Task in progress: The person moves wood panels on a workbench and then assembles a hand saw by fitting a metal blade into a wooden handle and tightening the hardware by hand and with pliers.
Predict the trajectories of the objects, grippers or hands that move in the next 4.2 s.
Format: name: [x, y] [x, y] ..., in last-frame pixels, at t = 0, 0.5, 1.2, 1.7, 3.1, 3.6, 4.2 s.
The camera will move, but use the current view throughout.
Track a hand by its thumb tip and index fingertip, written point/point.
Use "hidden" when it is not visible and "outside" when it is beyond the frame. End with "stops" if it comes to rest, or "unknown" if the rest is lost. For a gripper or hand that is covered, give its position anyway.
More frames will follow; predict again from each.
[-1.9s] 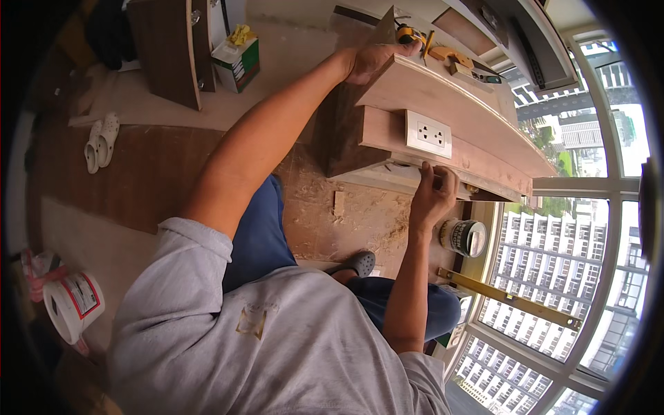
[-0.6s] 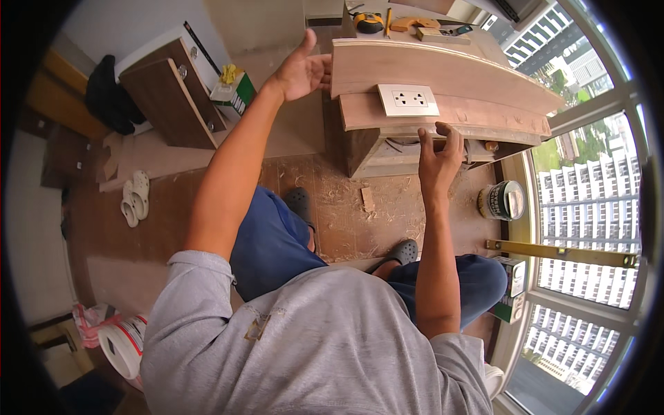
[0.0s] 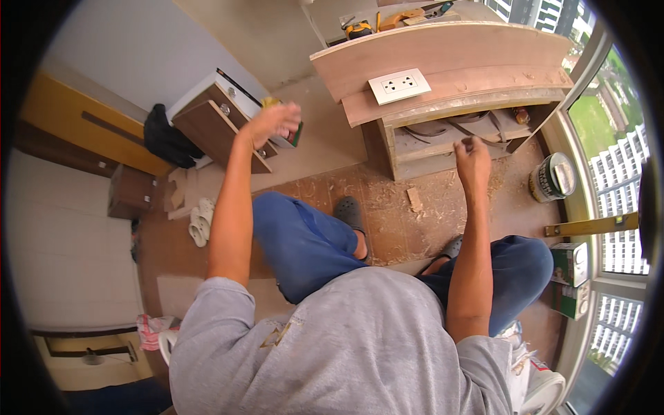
small wood block: [415, 199] [415, 199] [415, 199] [415, 199] [421, 203] [449, 156] [424, 153]
left hand: [293, 102]/[300, 110] [291, 157]/[284, 161] [299, 154]/[292, 157] [298, 150]/[292, 154] [339, 171]/[332, 161] [419, 177]/[411, 157] [412, 154]/[408, 147]
right hand: [456, 139]/[465, 137] [434, 184]/[439, 177] [443, 192]/[446, 185] [459, 185]/[467, 172] [420, 195]/[418, 199] [457, 153]/[461, 137] [451, 150]/[455, 138]

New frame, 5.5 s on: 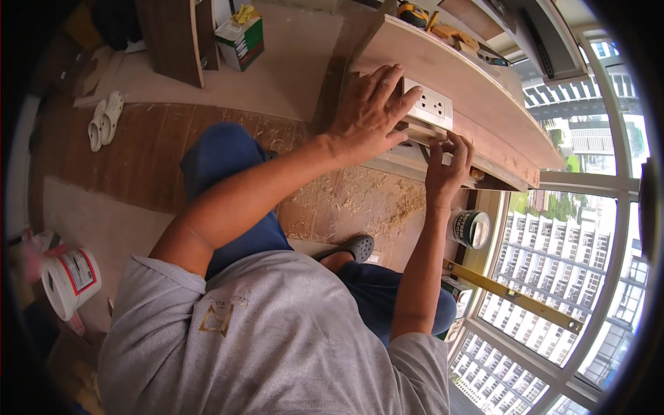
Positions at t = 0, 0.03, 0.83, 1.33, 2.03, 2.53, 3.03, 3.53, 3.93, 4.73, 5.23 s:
small wood block: [425, 133] [426, 133] [422, 129] [407, 121] [416, 119] [417, 112] [417, 111] [413, 106] [413, 107] [417, 110] [419, 109]
left hand: [402, 131]/[421, 87] [402, 131]/[420, 87] [401, 132]/[418, 88] [424, 166]/[415, 135] [419, 141]/[423, 143] [412, 140]/[423, 150] [404, 134]/[421, 151] [406, 132]/[421, 146] stops
right hand: [438, 140]/[449, 130] [437, 140]/[449, 130] [449, 137]/[448, 124] [433, 125]/[428, 106] [459, 146]/[465, 132] [470, 148]/[472, 141] [473, 131]/[469, 123] [472, 126]/[467, 121] [472, 127]/[467, 122] [458, 129]/[457, 117] [443, 140]/[448, 117]

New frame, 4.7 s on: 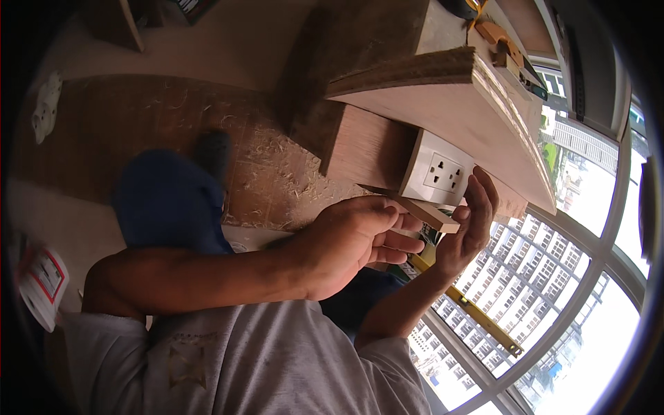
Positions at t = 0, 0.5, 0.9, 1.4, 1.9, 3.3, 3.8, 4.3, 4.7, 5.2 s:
wide plywood panel: [472, 119] [472, 119] [472, 119] [472, 119] [472, 119] [492, 118] [611, 216] [557, 357] [505, 316] [481, 292]
white power outlet: [440, 172] [441, 169] [440, 170] [442, 168] [442, 168] [465, 257] [468, 284] [460, 205] [541, 148] hidden
small wood block: [427, 215] [433, 213] [430, 212] [417, 213] [462, 275] hidden hidden hidden hidden hidden
left hand: [395, 202]/[414, 214] [393, 200]/[415, 215] [391, 200]/[414, 215] [386, 207]/[405, 213] [371, 184]/[382, 143] [423, 212]/[472, 166] [418, 212]/[477, 161] [415, 172]/[444, 98] [482, 107]/[491, 41] unknown
right hand: [468, 202]/[472, 173] [441, 203]/[460, 173] [448, 207]/[466, 178] [441, 226]/[455, 219] [494, 277]/[492, 266] [525, 163]/[538, 150] [617, 249]/[623, 238] [544, 393]/[554, 388] [485, 340]/[491, 328] [474, 316]/[475, 307]

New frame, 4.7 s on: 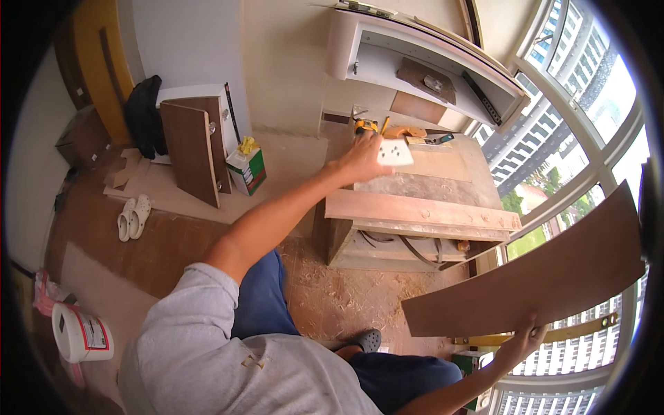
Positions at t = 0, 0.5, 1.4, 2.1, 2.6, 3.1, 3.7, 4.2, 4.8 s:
wide plywood panel: [539, 280] [521, 303] [522, 294] [510, 292] [486, 316] [490, 315] [452, 282] [407, 237] [372, 206]
narrow plywood strip: [425, 212] [425, 212] [433, 216] [431, 165] [410, 162] stops
white power outlet: [393, 153] [391, 74] [379, 72] stops
small wood block: hidden hidden hidden hidden hidden hidden hidden [471, 304] [416, 305]
left hand: [390, 169]/[377, 139] [387, 81]/[372, 61] [420, 233]/[422, 202] [425, 172]/[424, 143] [346, 220]/[347, 194] [270, 164]/[270, 152] [347, 232]/[343, 200] [269, 210]/[306, 208] [372, 281]/[382, 252]
right hand: [536, 311]/[540, 304] [525, 317]/[527, 316] [525, 308]/[527, 308] [527, 304]/[525, 301] [523, 320]/[524, 314] [523, 307]/[521, 296] [512, 284]/[507, 279] [501, 283]/[494, 272] [455, 288]/[448, 276]

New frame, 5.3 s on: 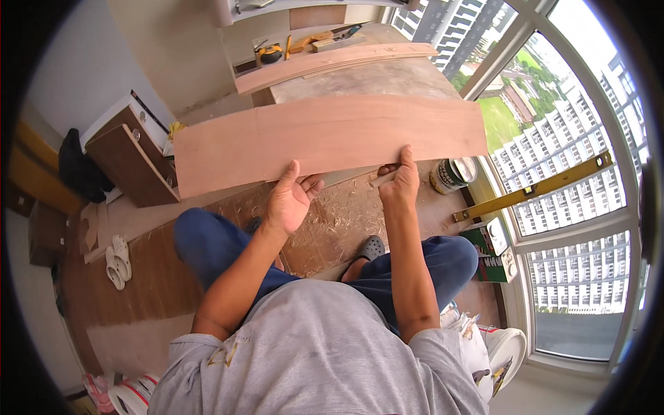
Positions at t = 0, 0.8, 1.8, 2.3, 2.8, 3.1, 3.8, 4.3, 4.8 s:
wide plywood panel: [332, 135] [317, 106] [312, 136] [313, 144] [318, 144] [315, 131] [320, 113] [332, 104] [342, 104]
small wood block: [382, 179] [399, 161] [285, 48] stops
wooden-handled hand saw: [313, 40] [313, 40] [313, 40] [312, 44] [325, 23] [371, 14] [442, 142] [452, 145] [422, 147]
left hand: [292, 159]/[306, 155] [274, 128]/[281, 128] [296, 138]/[304, 139] [299, 141]/[310, 147] [291, 141]/[305, 146] [283, 139]/[298, 144] [193, 130]/[178, 132] [216, 117]/[220, 121] [279, 99]/[284, 94]
right hand: [409, 141]/[403, 143] [412, 119]/[404, 126] [286, 40]/[294, 29] [301, 46]/[309, 38] [317, 23]/[323, 22] [382, 16]/[374, 5] [456, 155]/[445, 149] [467, 159]/[453, 153] [439, 160]/[418, 154]

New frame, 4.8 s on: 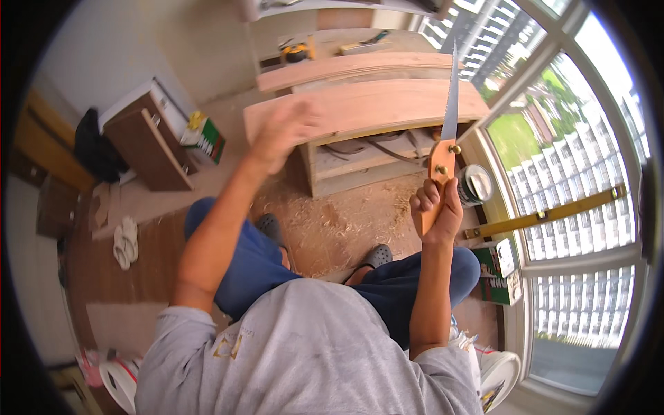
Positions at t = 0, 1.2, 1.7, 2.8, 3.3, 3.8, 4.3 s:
wooden-handled hand saw: [442, 164] [355, 199] [395, 93] [326, 162] [343, 185] [346, 197] [348, 200]
left hand: [303, 99]/[308, 94] [324, 114]/[357, 119] [321, 129]/[324, 115] [316, 126]/[341, 150] [343, 168]/[357, 193] [345, 169]/[352, 198] [347, 174]/[350, 204]
right hand: [457, 178]/[438, 170] [379, 201]/[350, 204] [410, 95]/[399, 94] [349, 159]/[346, 173] [357, 173]/[359, 184] [364, 180]/[357, 197] [357, 192]/[362, 184]

